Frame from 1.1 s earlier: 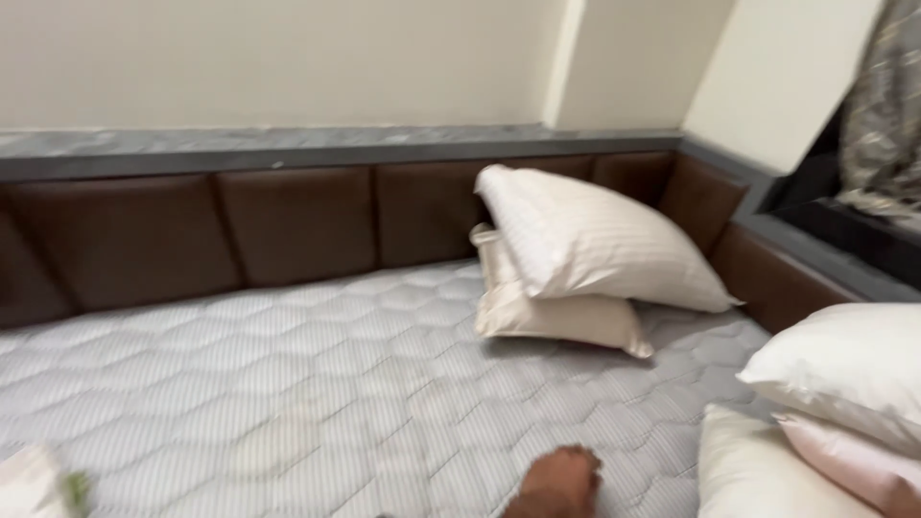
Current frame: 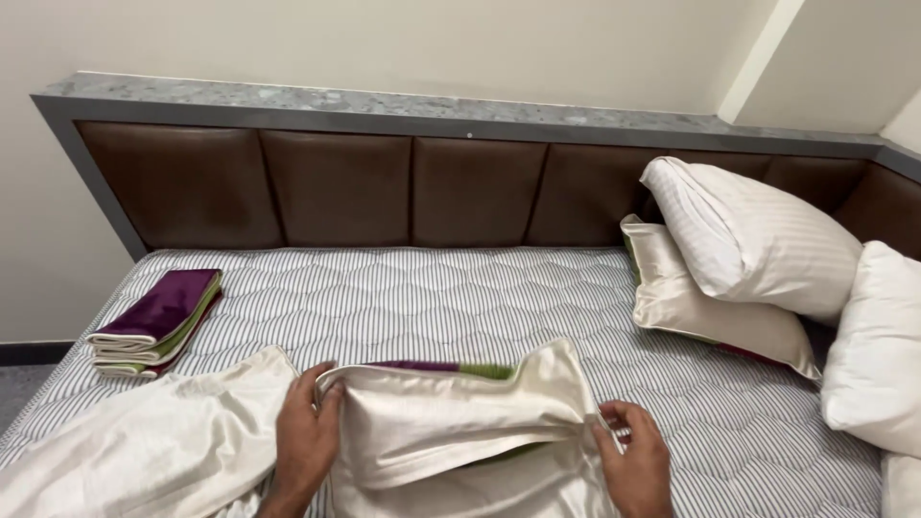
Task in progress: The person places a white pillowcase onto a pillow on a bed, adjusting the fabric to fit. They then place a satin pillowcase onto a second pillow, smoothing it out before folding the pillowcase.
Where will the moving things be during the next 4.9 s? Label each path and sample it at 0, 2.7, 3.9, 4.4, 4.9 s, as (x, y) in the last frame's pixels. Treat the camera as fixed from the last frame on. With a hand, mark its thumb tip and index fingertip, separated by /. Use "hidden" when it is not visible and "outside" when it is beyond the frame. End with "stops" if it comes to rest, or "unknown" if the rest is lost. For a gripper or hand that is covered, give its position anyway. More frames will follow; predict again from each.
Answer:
white striped pillowcase: (748, 237) (748, 237) hidden hidden (514, 368)
long white pillow: (748, 237) (748, 237) hidden hidden (514, 387)
cream satin pillowcase with purple and green front: (463, 439) hidden hidden (163, 446) (163, 446)
left hand: (341, 389)/(328, 375) (658, 364)/(651, 360) unknown
right hand: (590, 430)/(604, 412) (682, 383)/(680, 381) unknown

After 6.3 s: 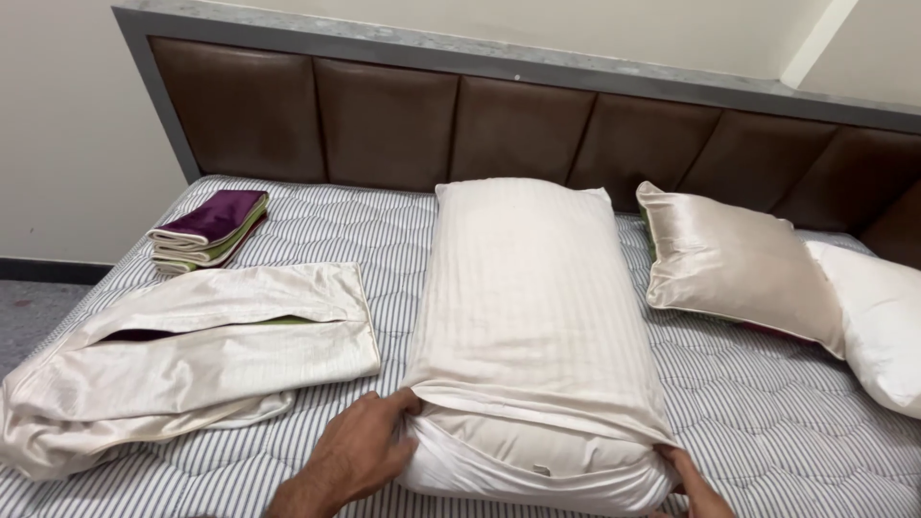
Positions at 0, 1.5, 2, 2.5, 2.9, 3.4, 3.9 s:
white striped pillowcase: (530, 317) (522, 329) (519, 329) (534, 339) (525, 312) (521, 318) (515, 312)
long white pillow: (530, 345) (521, 350) (519, 350) (533, 356) (524, 333) (520, 335) (514, 331)
left hand: (410, 439)/(412, 404) (406, 459)/(398, 453) (397, 463)/(389, 445) (418, 460)/(397, 432) (413, 445)/(394, 389) (397, 428)/(386, 395) (374, 412)/(383, 399)
right hand: (644, 486)/(656, 438) (631, 491)/(635, 490) (615, 496)/(635, 496) (636, 478)/(634, 465) (660, 445)/(644, 454) (679, 463)/(650, 452) (604, 465)/(617, 449)

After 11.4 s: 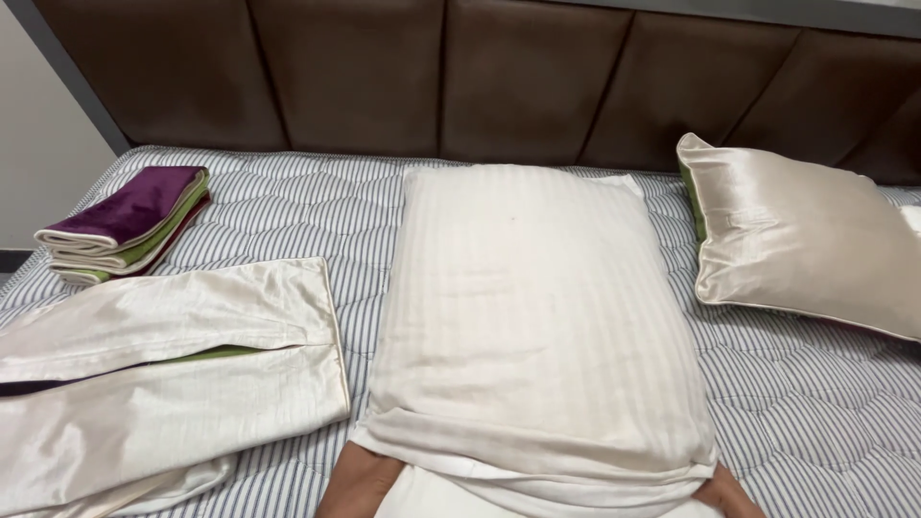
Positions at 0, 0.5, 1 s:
white striped pillowcase: (530, 324) (549, 345) (541, 353)
long white pillow: (530, 388) (550, 432) (533, 461)
left hand: (407, 464)/(404, 442) (442, 503)/(390, 391) (403, 456)/(383, 434)

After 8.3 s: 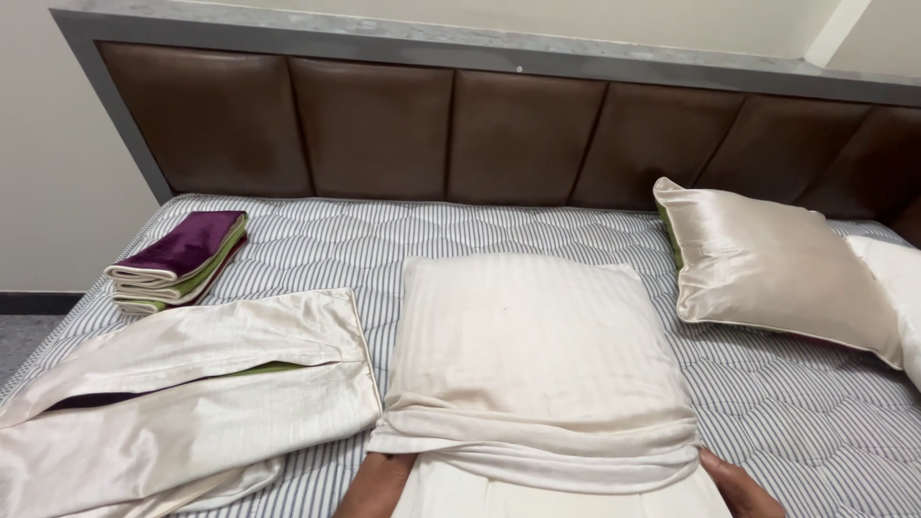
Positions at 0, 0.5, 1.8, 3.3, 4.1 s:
white striped pillowcase: (532, 367) (526, 372) (528, 374) (532, 402) (542, 385)
long white pillow: (540, 492) (528, 500) (548, 493) outside outside
left hand: (415, 429)/(408, 406) (432, 448)/(401, 424) (421, 465)/(431, 440) (424, 475)/(399, 441) (455, 461)/(416, 449)
right hand: (719, 474)/(700, 452) (674, 474)/(664, 465) (683, 493)/(677, 467) (668, 494)/(663, 488) (663, 469)/(688, 462)

